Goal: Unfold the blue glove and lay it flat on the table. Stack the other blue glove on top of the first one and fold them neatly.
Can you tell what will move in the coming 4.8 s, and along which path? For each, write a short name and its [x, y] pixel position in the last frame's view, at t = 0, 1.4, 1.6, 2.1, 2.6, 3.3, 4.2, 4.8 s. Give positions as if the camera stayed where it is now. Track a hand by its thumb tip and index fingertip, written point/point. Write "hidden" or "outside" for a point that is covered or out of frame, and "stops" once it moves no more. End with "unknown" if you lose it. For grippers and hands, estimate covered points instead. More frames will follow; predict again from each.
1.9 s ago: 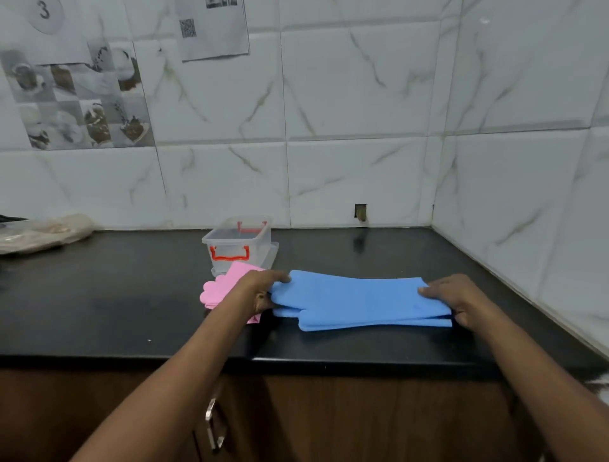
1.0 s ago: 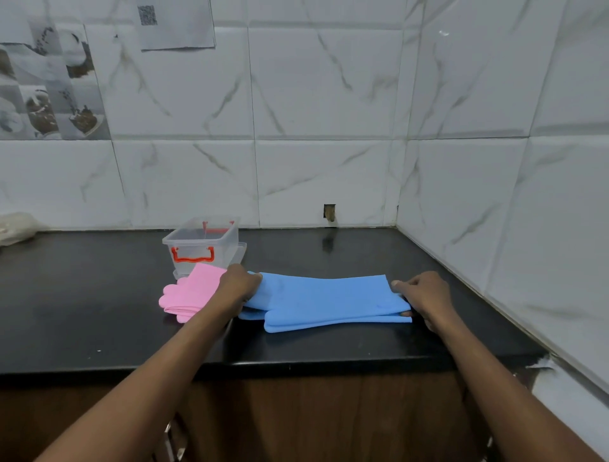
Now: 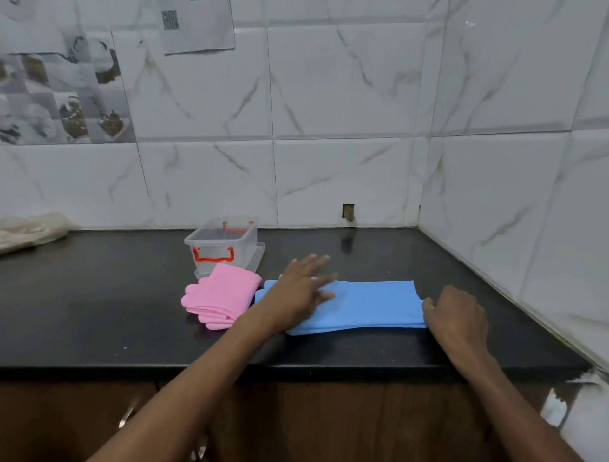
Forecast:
pair of blue rubber gloves: [347, 306] [341, 314] [330, 310] [323, 309] [326, 310] [316, 307] [305, 290] [301, 299]
left hand: [329, 291]/[334, 273] [362, 294]/[376, 301] [359, 238]/[367, 282] [329, 283]/[350, 282] [327, 301]/[332, 294] [327, 280]/[324, 293] [298, 260]/[285, 251] [283, 268]/[277, 254]
right hand: [433, 295]/[445, 311] [393, 303]/[433, 270] [364, 300]/[375, 250] [361, 314]/[344, 297] [369, 301]/[380, 301] [331, 306]/[367, 269] [284, 328]/[282, 295] [283, 286]/[301, 284]

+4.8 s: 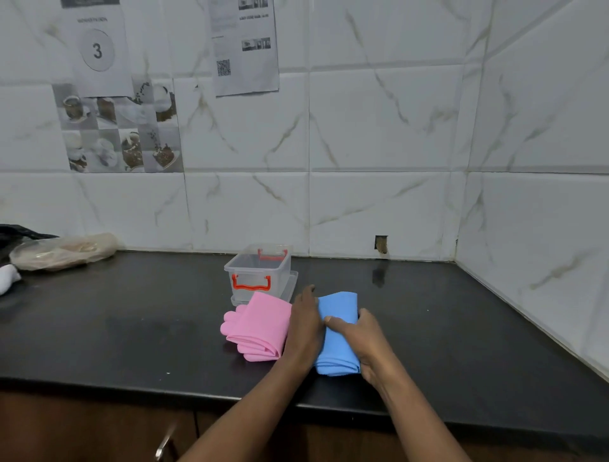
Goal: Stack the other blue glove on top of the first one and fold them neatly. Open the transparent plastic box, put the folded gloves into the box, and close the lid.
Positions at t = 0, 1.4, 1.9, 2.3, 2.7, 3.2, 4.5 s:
pair of blue rubber gloves: [337, 333] [247, 282] [250, 310] [257, 306] stops
clear plastic box with red handles: [259, 272] [259, 272] [259, 272] [259, 272] [265, 264] [269, 258] [371, 312]
left hand: [321, 300]/[314, 286] [247, 268]/[248, 271] [240, 295]/[239, 303] [243, 288]/[243, 277] [242, 255]/[226, 268] [235, 260]/[240, 262] [342, 268]/[335, 289]
right hand: [322, 321]/[339, 319] [256, 279]/[262, 283] [260, 303]/[265, 281] [250, 308]/[262, 292] [340, 309]/[340, 300] [354, 305]/[361, 329] [406, 306]/[413, 307]

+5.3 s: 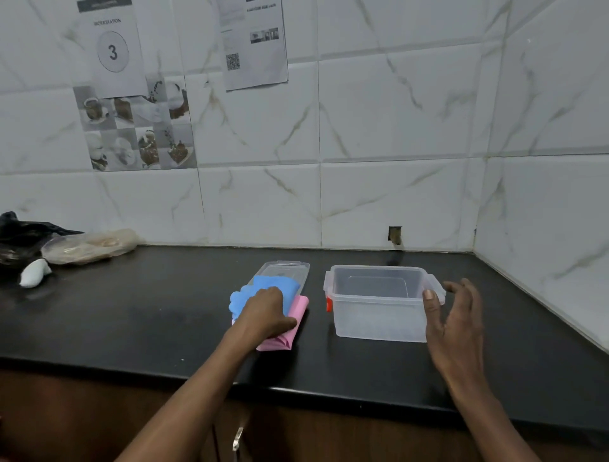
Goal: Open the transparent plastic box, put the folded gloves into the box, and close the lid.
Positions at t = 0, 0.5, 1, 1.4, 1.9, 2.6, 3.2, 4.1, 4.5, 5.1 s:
pair of blue rubber gloves: [265, 293] [267, 291] [366, 228] [413, 271] [396, 245] [387, 280] [383, 305] [384, 313] stops
folded pink rubber gloves: [285, 329] [285, 329] [285, 329] [285, 329] [285, 329] [285, 329] [285, 329] [285, 329] [285, 329] [274, 309]
left hand: [292, 317]/[274, 310] [271, 288]/[276, 288] [329, 241]/[340, 214] [371, 276]/[391, 268] [368, 251]/[376, 244] [366, 271]/[361, 275] [367, 279]/[360, 276] [360, 302]/[362, 297] [271, 286]/[274, 289] [283, 330]/[276, 320]
right hand: [430, 293]/[441, 284] [426, 294]/[436, 288] [432, 227]/[375, 272] [408, 255]/[394, 259] [400, 249]/[396, 232] [403, 268]/[408, 274] [396, 298]/[392, 298] [394, 309]/[396, 305] [432, 242]/[427, 245] [458, 306]/[459, 305]

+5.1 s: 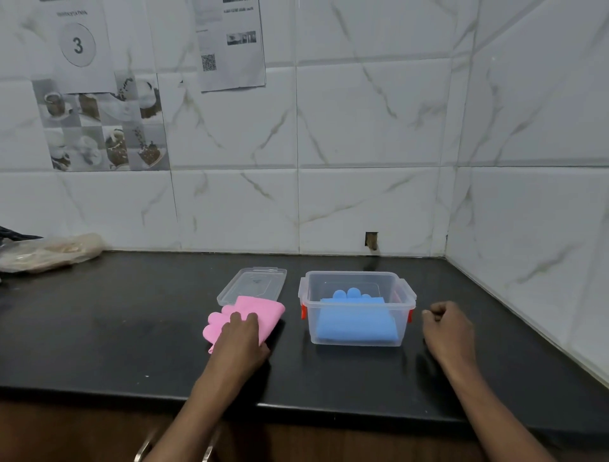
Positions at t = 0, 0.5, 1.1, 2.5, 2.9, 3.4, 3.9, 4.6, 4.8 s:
folded pink rubber gloves: [245, 320] [251, 320] [262, 293] [354, 248] [352, 290] [352, 305] [354, 311] [356, 305] [356, 305]
left hand: [257, 340]/[250, 329] [235, 344]/[242, 334] [239, 296]/[247, 275] [338, 237]/[335, 239] [332, 275]/[332, 285] [333, 268]/[332, 266] [333, 299]/[347, 296] [253, 305]/[253, 305] [262, 310]/[260, 306]
right hand: [430, 311]/[432, 311] [432, 319]/[431, 315] [439, 288]/[438, 277] [369, 235]/[372, 235] [382, 286]/[377, 292] [373, 273]/[367, 268] [369, 301]/[368, 303] [447, 282]/[442, 273] [446, 309]/[446, 296]

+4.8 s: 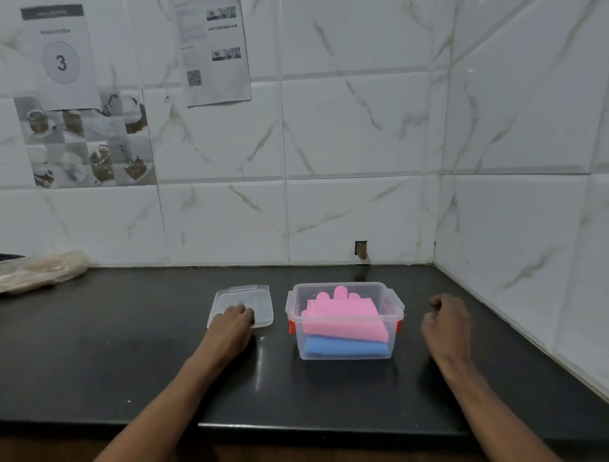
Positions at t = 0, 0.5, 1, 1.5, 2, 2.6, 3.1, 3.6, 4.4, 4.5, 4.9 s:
clear plastic lid: [242, 305] [294, 219] [344, 269] [345, 297] [344, 296] [344, 297] [344, 298] [344, 299] [342, 299] [342, 299] [336, 299]
left hand: [250, 325]/[248, 321] [248, 214]/[246, 195] [293, 258]/[295, 266] [293, 291]/[289, 290] [297, 287]/[299, 276] [325, 284]/[322, 274] [325, 284]/[324, 274] [325, 284]/[323, 274] [300, 284]/[289, 297] [302, 285]/[288, 295] [307, 289]/[299, 299]
right hand: [434, 318]/[434, 304] [427, 275]/[429, 261] [390, 262]/[398, 283] [393, 292]/[394, 297] [386, 290]/[380, 280] [387, 298]/[380, 306] [389, 288]/[390, 294] [390, 286]/[392, 289] [388, 290]/[386, 294] [388, 289]/[387, 295] [347, 277]/[344, 257]

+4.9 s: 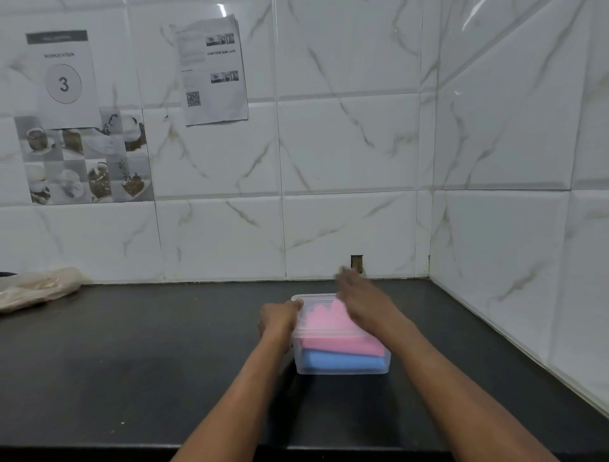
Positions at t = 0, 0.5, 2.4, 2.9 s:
pair of blue rubber gloves: [343, 362] [343, 362] [325, 310] [320, 290]
folded pink rubber gloves: [338, 332] [338, 332] [324, 286] [318, 259]
clear plastic box with red handles: [341, 340] [342, 342] [324, 293] [319, 273]
clear plastic lid: [333, 313] [341, 312] [323, 276] [319, 262]
left hand: [305, 304]/[297, 314] [302, 318]/[304, 311] [300, 303]/[305, 285] [302, 283]/[304, 266]
right hand: [343, 291]/[341, 271] [301, 345]/[298, 299] [344, 297]/[349, 272] [338, 282]/[337, 266]

